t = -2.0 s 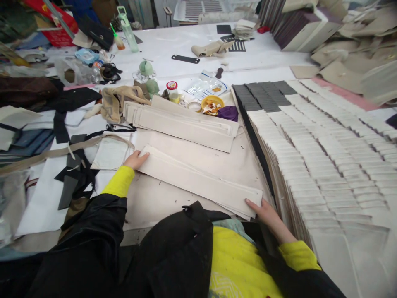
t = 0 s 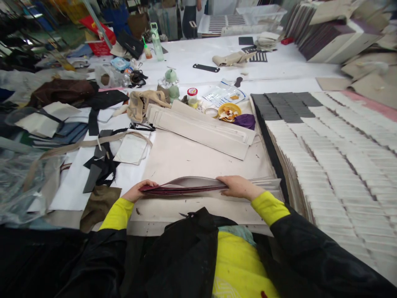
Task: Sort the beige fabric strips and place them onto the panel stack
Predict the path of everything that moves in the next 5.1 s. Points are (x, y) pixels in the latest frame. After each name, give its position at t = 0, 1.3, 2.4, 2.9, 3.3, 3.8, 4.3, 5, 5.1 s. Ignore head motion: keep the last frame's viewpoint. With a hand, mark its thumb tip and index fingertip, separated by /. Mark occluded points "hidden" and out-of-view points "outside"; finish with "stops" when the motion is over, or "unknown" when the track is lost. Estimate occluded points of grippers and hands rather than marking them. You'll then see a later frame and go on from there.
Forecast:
bundle of beige fabric strips: (208, 187) (215, 197) (223, 197) (213, 201) (211, 200) (214, 202) (212, 198) (208, 198) (208, 197)
left hand: (152, 191)/(152, 186) (152, 159)/(158, 158) (191, 166)/(193, 166) (180, 176)/(178, 174) (178, 175)/(178, 175) (165, 177)/(163, 177) (170, 172)/(166, 167) (166, 169)/(165, 170) (166, 169)/(165, 170)
right hand: (223, 193)/(217, 180) (227, 203)/(224, 195) (257, 222)/(243, 213) (233, 205)/(233, 189) (194, 199)/(196, 179) (196, 199)/(196, 181) (193, 199)/(194, 180) stops

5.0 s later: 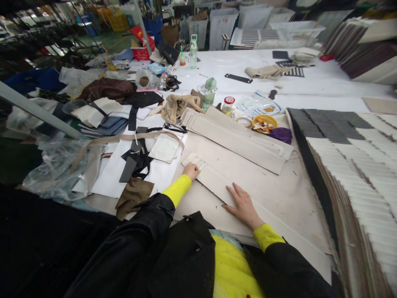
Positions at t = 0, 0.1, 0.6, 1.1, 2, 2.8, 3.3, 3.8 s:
left hand: (199, 171)/(197, 172) (199, 170)/(197, 171) (199, 169)/(195, 166) (201, 167)/(199, 167) (198, 172)/(198, 169) (199, 170)/(197, 170) (194, 167)/(192, 167) (194, 166)/(192, 164)
right hand: (226, 205)/(228, 187) (225, 205)/(228, 187) (227, 196)/(230, 183) unknown

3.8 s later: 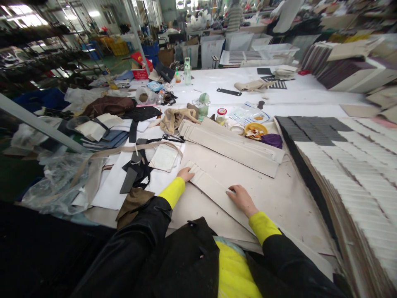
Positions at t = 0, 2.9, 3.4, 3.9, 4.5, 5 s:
bundle of beige fabric strips: (247, 213) hidden hidden outside outside outside
left hand: (194, 174)/(191, 172) outside outside outside outside unknown

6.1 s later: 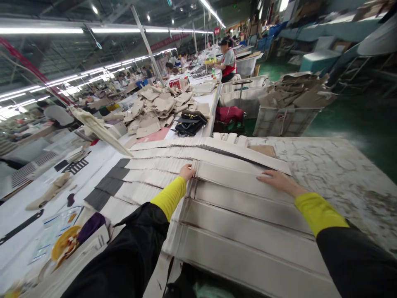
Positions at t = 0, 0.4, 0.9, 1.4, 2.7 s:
bundle of beige fabric strips: (245, 183) (243, 182) (247, 183) (251, 179) (242, 166)
left hand: (196, 171)/(193, 167) (194, 173)/(193, 167) (205, 169)/(201, 171) (216, 162)/(213, 161) (198, 155)/(195, 153)
right hand: (258, 178)/(261, 176) (251, 180)/(252, 175) (251, 184)/(245, 177) (249, 189)/(252, 175) (255, 174)/(253, 166)

